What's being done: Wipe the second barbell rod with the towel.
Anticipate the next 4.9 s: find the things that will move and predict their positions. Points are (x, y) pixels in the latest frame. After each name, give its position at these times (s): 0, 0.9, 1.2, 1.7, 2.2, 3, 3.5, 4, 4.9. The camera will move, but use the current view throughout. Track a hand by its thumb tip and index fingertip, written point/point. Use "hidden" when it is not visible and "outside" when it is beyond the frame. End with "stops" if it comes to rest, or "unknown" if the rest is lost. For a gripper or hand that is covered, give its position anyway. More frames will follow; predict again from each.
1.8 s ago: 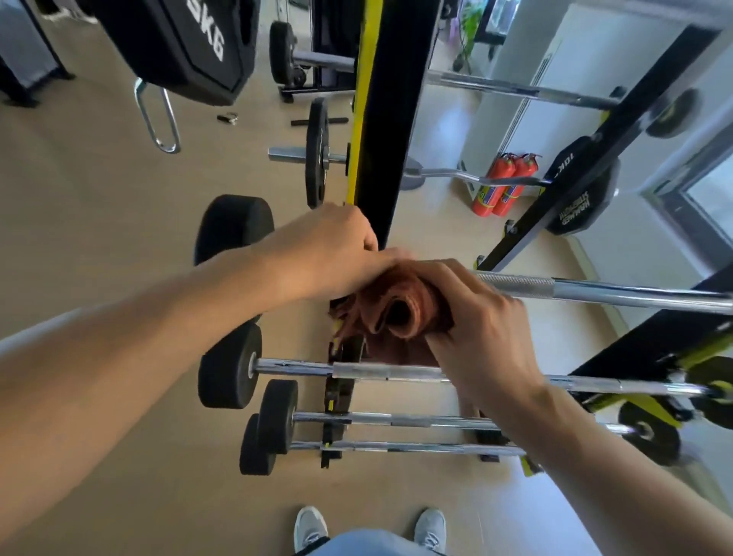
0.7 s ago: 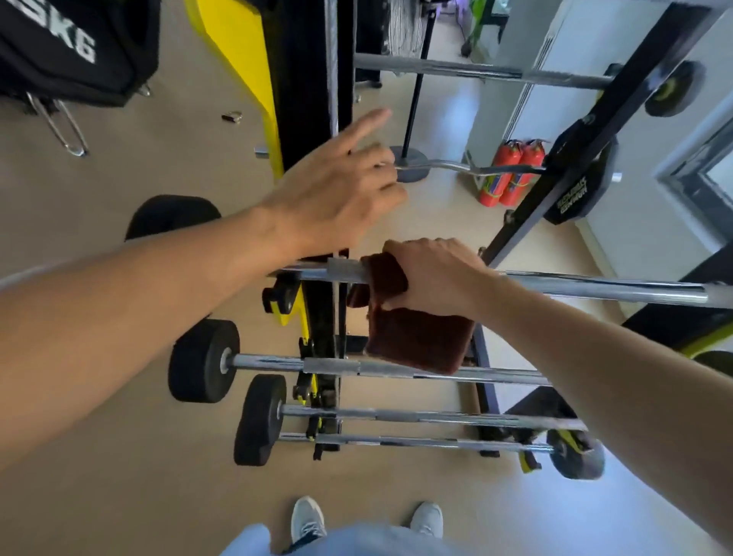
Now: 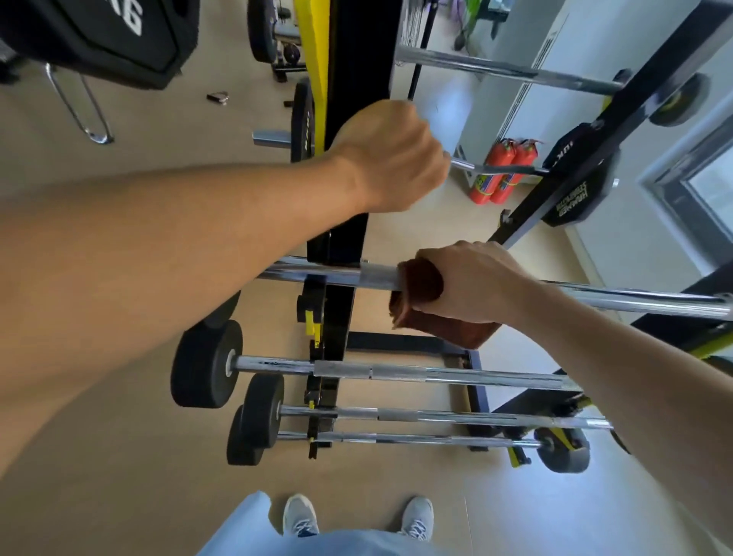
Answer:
brown towel: (433, 304) (360, 293) (415, 303) (552, 317) (394, 287) (348, 279) (474, 302) (704, 321) outside
left hand: (422, 161)/(395, 169) (434, 155)/(404, 166) (442, 155)/(400, 166) (430, 161)/(388, 156) (445, 147)/(401, 166) (483, 135)/(463, 168) (570, 205)/(533, 239) outside/(687, 289) outside/(708, 282)
right hand: (402, 292)/(416, 275) (341, 281)/(350, 260) (403, 290)/(408, 265) (528, 300)/(543, 288) (395, 289)/(395, 266) (355, 277)/(354, 262) (471, 289)/(473, 274) (697, 312)/(684, 282) outside/(732, 300)

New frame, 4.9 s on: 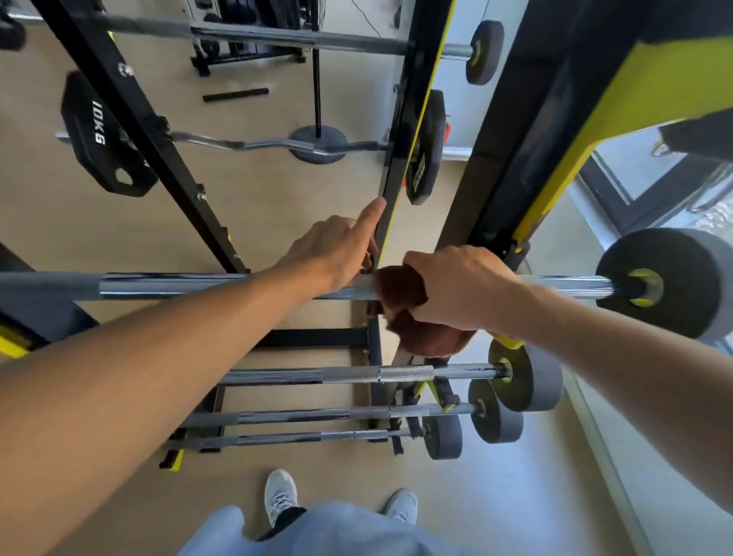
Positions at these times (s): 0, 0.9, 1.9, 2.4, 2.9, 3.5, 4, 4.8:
brown towel: (415, 312) (425, 305) (360, 301) (399, 305) (430, 309) (431, 305) (407, 310) (422, 304)
left hand: (381, 194)/(378, 257) (335, 319)/(312, 301) (330, 301)/(313, 303) (328, 300)/(310, 301) (326, 300)/(311, 299) (334, 317)/(316, 303) (334, 316)/(313, 300) (331, 308)/(313, 301)
right hand: (406, 299)/(406, 275) (404, 302)/(419, 282) (340, 300)/(352, 282) (369, 294)/(386, 283) (406, 297)/(424, 282) (414, 299)/(427, 280) (397, 301)/(411, 278) (400, 293)/(421, 281)

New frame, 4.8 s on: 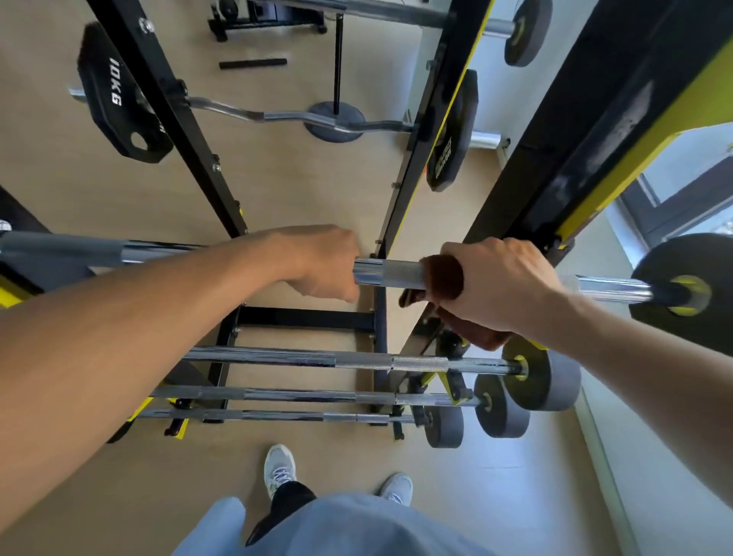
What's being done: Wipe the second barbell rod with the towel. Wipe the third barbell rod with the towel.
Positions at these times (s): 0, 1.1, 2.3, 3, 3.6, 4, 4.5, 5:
brown towel: (451, 296) (423, 270) (544, 382) (490, 392) (482, 379) (496, 396) (469, 369) (466, 407)
left hand: (355, 294)/(338, 284) (415, 276)/(417, 242) (529, 368)/(523, 329) (410, 428)/(406, 342) (419, 417)/(405, 339) (419, 417)/(405, 339) (431, 417)/(406, 340) (477, 379)/(471, 393)
right hand: (430, 283)/(452, 272) (444, 291)/(493, 282) (561, 398)/(572, 385) (467, 388)/(472, 367) (469, 371)/(474, 366) (471, 388)/(474, 377) (469, 371)/(468, 356) (459, 430)/(453, 402)

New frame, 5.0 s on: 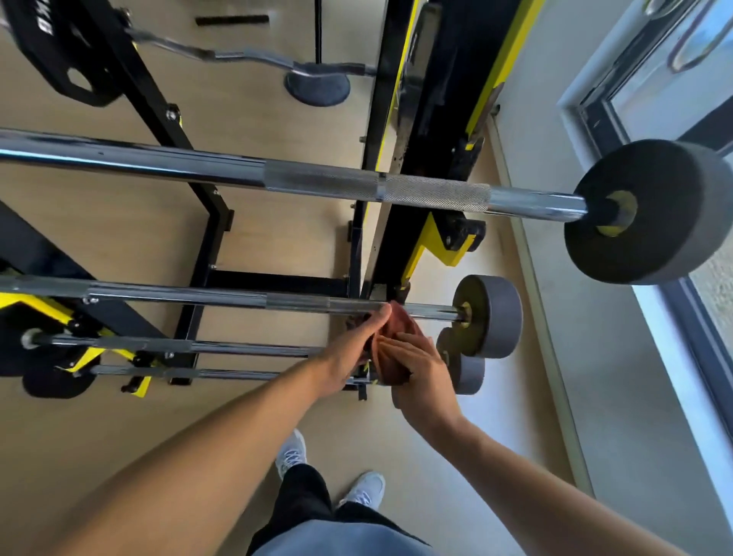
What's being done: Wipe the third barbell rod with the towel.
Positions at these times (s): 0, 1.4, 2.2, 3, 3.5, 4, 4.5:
brown towel: (392, 344) (369, 336) (335, 375) (342, 397) (345, 375) (339, 328) (330, 322)
left hand: (397, 310)/(402, 333) (362, 348)/(348, 292) (345, 333)/(348, 344) (331, 346)/(352, 355) (352, 350)/(349, 339) (327, 278)/(332, 288) (309, 309)/(320, 275)
right hand: (385, 368)/(379, 339) (382, 326)/(388, 315) (344, 376)/(330, 349) (348, 367)/(348, 350) (349, 364)/(371, 355) (377, 299)/(381, 296) (347, 335)/(341, 286)

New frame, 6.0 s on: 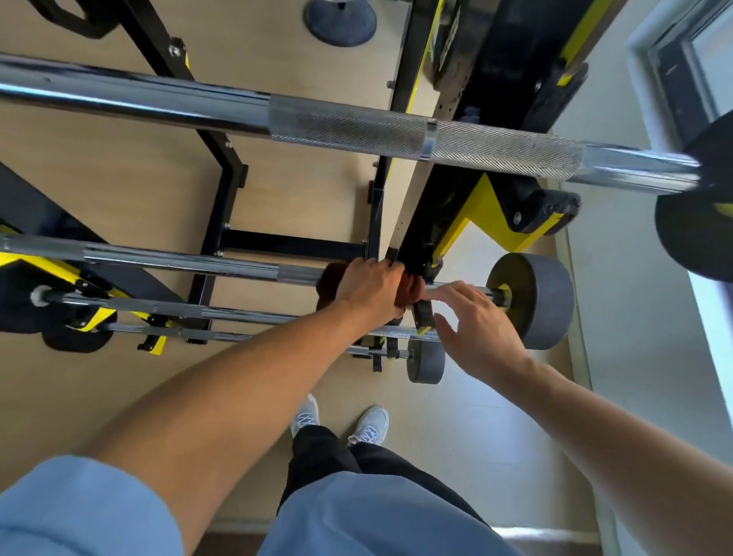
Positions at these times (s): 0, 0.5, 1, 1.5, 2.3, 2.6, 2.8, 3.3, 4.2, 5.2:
brown towel: (369, 287) (342, 289) (90, 258) (270, 278) (131, 265) outside outside (129, 264) (155, 266) outside
left hand: (404, 306)/(396, 274) (236, 299)/(225, 223) (87, 285)/(61, 194) (123, 290)/(116, 205) (82, 292)/(72, 215) outside outside outside (84, 232)/(101, 223) outside
right hand: (435, 313)/(423, 291) (342, 290)/(352, 279) (81, 263)/(92, 243) (271, 287)/(281, 269) (139, 273)/(144, 250) outside outside (121, 267)/(141, 255) (143, 271)/(167, 253) outside

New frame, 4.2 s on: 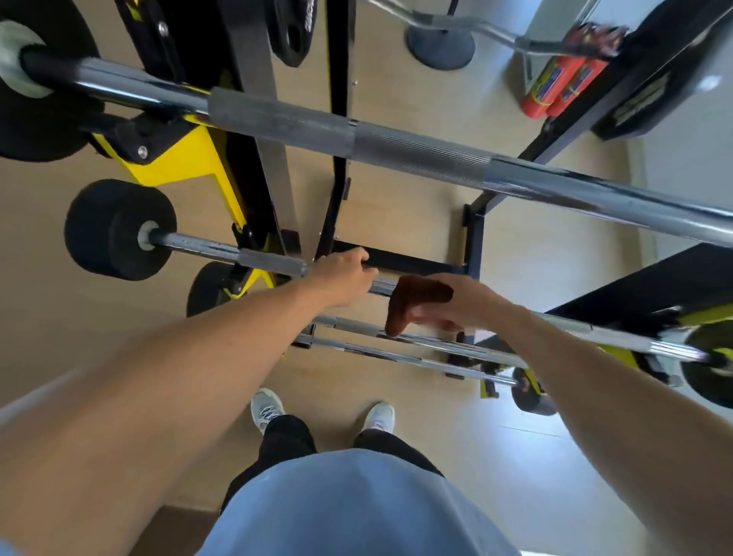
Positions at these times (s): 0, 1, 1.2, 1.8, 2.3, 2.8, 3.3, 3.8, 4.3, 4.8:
brown towel: (417, 300) (262, 300) (177, 274) (171, 261) (182, 249) (202, 276) (191, 280) (172, 258) (169, 249) (223, 261)
left hand: (375, 267)/(368, 256) (243, 276)/(243, 263) (166, 253)/(151, 239) (159, 173)/(162, 178) (154, 172)/(146, 191) (150, 171)/(141, 191) (153, 176)/(142, 192) (181, 204)/(178, 204) (206, 229)/(198, 231) (232, 270)/(222, 261)
right hand: (415, 306)/(419, 287) (271, 293)/(273, 268) (192, 290)/(194, 256) (181, 274)/(190, 224) (181, 256)/(196, 242) (184, 264)/(200, 254) (180, 273)/(199, 265) (161, 286)/(185, 226) (196, 268)/(196, 250) (178, 299)/(205, 269)

